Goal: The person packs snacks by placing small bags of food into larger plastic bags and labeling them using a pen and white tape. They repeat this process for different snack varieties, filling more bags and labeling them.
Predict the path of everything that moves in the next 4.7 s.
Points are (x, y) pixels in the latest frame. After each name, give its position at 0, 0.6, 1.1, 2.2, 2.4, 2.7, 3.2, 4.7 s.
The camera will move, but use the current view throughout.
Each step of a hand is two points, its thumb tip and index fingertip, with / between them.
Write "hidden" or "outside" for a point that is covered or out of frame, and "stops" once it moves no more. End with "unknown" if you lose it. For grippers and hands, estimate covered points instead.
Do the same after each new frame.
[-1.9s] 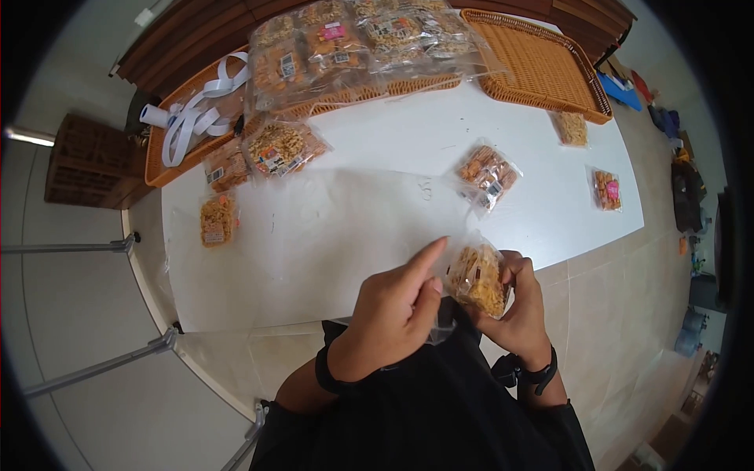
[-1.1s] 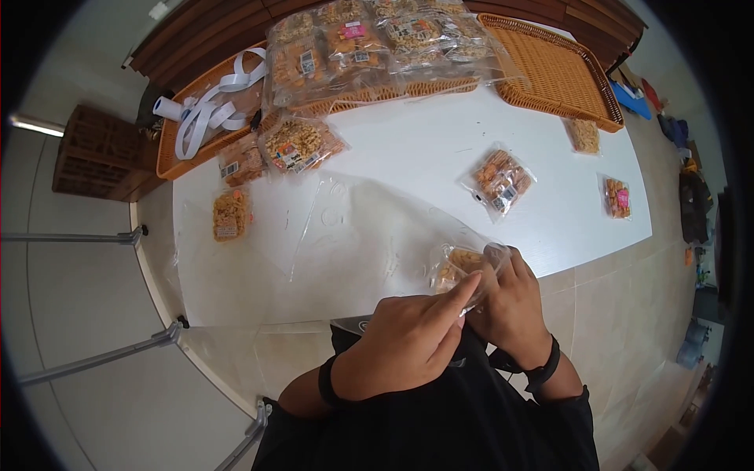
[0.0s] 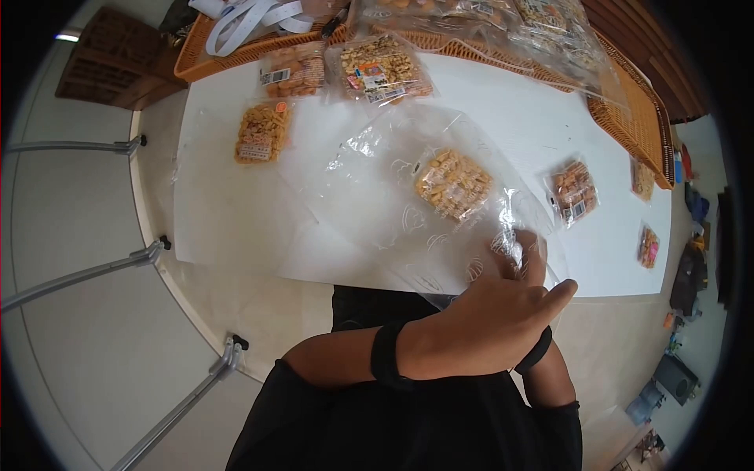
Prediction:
large clear printed plastic bag: (436, 206) (428, 200) (447, 206) (454, 249) (438, 240) (433, 231) (451, 243) (439, 243)
yellow stick snack packet: (454, 184) (457, 164) (461, 165) (466, 211) (437, 191) (446, 186) (474, 201) (447, 188)
left hand: (536, 318)/(565, 274) (535, 329)/(566, 277) (499, 338)/(512, 315) (431, 305)/(431, 323) (426, 308)/(428, 326) (412, 315)/(420, 325) (394, 293)/(403, 316) (379, 296)/(376, 319)
right hand: (485, 264)/(491, 232) (464, 257)/(459, 229) (475, 257)/(468, 233) (458, 300)/(449, 276) (442, 277)/(439, 264) (454, 270)/(455, 262) (495, 285)/(494, 278) (473, 241)/(478, 229)

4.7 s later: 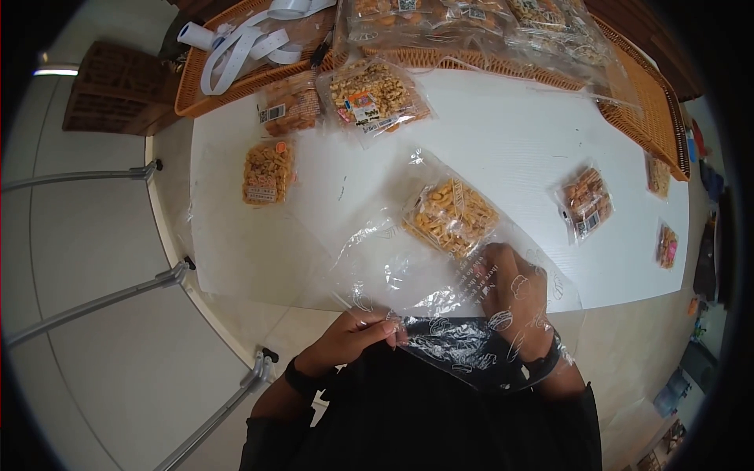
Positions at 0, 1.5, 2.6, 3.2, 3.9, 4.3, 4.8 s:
yellow stick snack packet: (452, 215) (426, 207) stops
right hand: (481, 267)/(485, 255) (464, 275)/(459, 255) stops

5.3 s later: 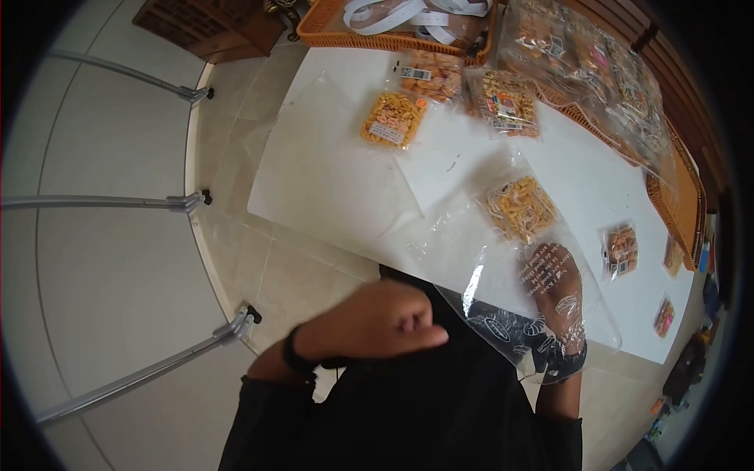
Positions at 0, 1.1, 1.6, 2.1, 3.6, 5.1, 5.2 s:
large clear printed plastic bag: (512, 265) (530, 271) (535, 276) (527, 264) (543, 268) (511, 261) (508, 265)
yellow snack packet with white label and orange sticker: (394, 119) (405, 109) (405, 107) (449, 195) (555, 302) (499, 267) (498, 268)
left hand: (441, 326)/(414, 325) (410, 124)/(386, 75) (419, 126)/(387, 79) (462, 230)/(433, 116) (457, 246)/(452, 215) (430, 290)/(420, 253) (423, 300)/(401, 300)
right hand: (534, 280)/(533, 260) (538, 284)/(540, 276) (543, 287)/(544, 278) (575, 329)/(575, 313) (559, 312)/(558, 284) (515, 299)/(514, 292) (512, 301)/(511, 294)

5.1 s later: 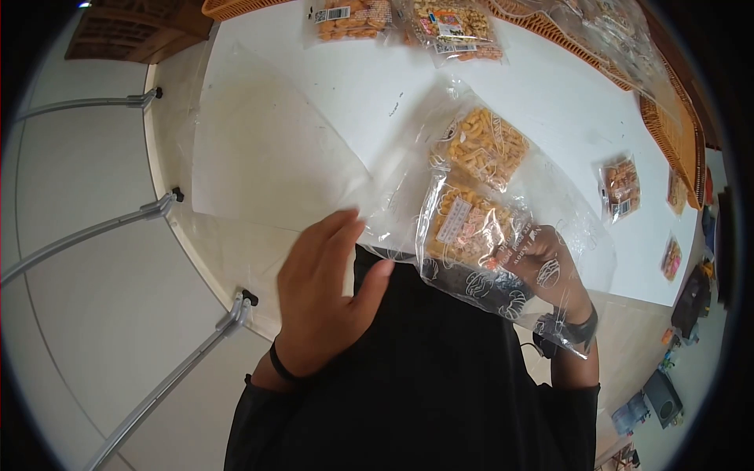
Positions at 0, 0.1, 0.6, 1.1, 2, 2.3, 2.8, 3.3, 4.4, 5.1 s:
large clear printed plastic bag: (489, 212) (486, 216) (490, 217) (498, 210) (481, 208) (501, 204) (529, 191) (514, 210) stops
yellow stick snack packet: (485, 147) (485, 145) (483, 137) (483, 129) (482, 134) (493, 144) (535, 144) stops
yellow snack packet with white label and orange sticker: (471, 226) (471, 226) (464, 223) (460, 217) (419, 196) (436, 197) (466, 174) stops
mixed snack packet with colorful label: (455, 26) (455, 26) (455, 26) (455, 26) (455, 26) (455, 26) (455, 26) (454, 21) (547, 263) (610, 250)
orange snack packet with barcode: hidden hidden hidden hidden hidden hidden hidden hidden (479, 22) (503, 46)
left hand: (385, 268)/(362, 228) (378, 283)/(351, 287) (484, 305)/(474, 308) (498, 270)/(486, 300) (486, 283)/(484, 302) (488, 292)/(477, 297) (431, 216)/(440, 188) (449, 16)/(436, 54) (523, 278)/(510, 271) (497, 88)/(484, 95)
right hand: (498, 260)/(497, 250) (496, 262)/(494, 252) (505, 254)/(499, 260) (500, 247)/(504, 258) (470, 243)/(458, 239) (494, 246)/(484, 232) (518, 246)/(511, 229) (653, 275)/(646, 277) (566, 274)/(567, 208) (635, 252)/(625, 221)

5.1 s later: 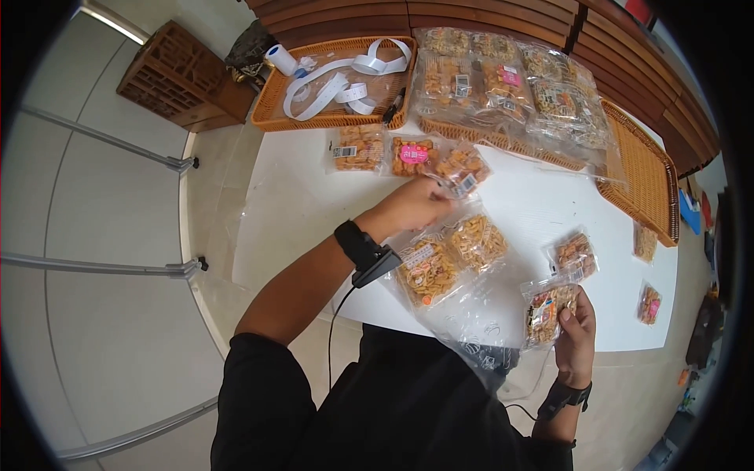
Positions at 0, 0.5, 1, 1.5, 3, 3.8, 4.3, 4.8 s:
mixed snack packet with colorful label: (551, 312) (541, 314) (530, 306) (530, 308) (565, 270) (537, 182) stops
brown snack packet with barcode: (574, 256) (574, 256) (574, 256) (574, 256) (574, 256) (574, 256) (577, 257) (588, 278)
left hand: (454, 205)/(447, 211) (432, 177)/(424, 174) (421, 197)/(425, 179) (364, 171)/(366, 128) (324, 274)/(297, 246) (322, 251)/(303, 213) (410, 185)/(433, 148) (426, 180)/(437, 142)
right hand: (564, 308)/(561, 286) (556, 311)/(554, 293) (539, 309)/(545, 289) (543, 312)/(545, 289) (575, 280)/(571, 259) (597, 277)/(611, 260) (578, 277)/(604, 255) (594, 290)/(610, 267)

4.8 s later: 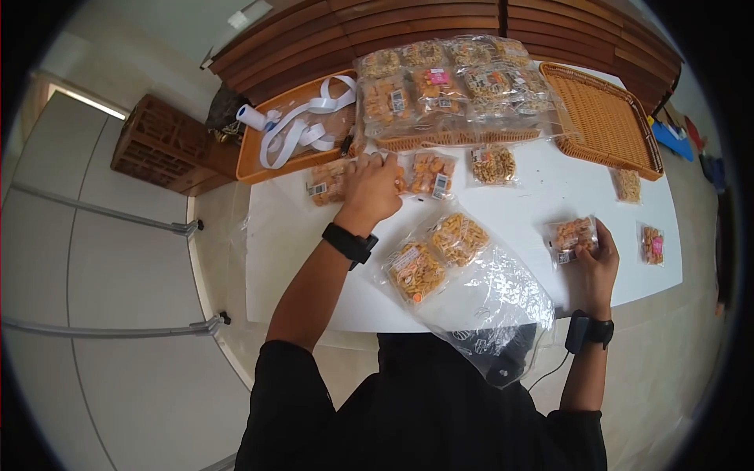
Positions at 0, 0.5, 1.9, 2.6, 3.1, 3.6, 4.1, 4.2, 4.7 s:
orange snack packet with pink label: (386, 174) (379, 167) (536, 284) (579, 355) (533, 371) (538, 367) (517, 353) (524, 352) (532, 359)
brown snack packet with barcode: (573, 238) (597, 248) (573, 274) (561, 347) (518, 360) hidden hidden hidden hidden
left hand: (389, 193)/(390, 157) (396, 190)/(384, 158) (509, 300)/(548, 248) (461, 288)/(458, 230) (426, 270)/(410, 233) stops
right hand: (580, 247)/(591, 220) (596, 255)/(602, 243) (574, 281)/(572, 254) (590, 352)/(586, 324) (542, 371)/(536, 351) (547, 361)/(543, 342) (527, 351)/(532, 329) (535, 353)/(539, 333) (540, 362)/(552, 335)

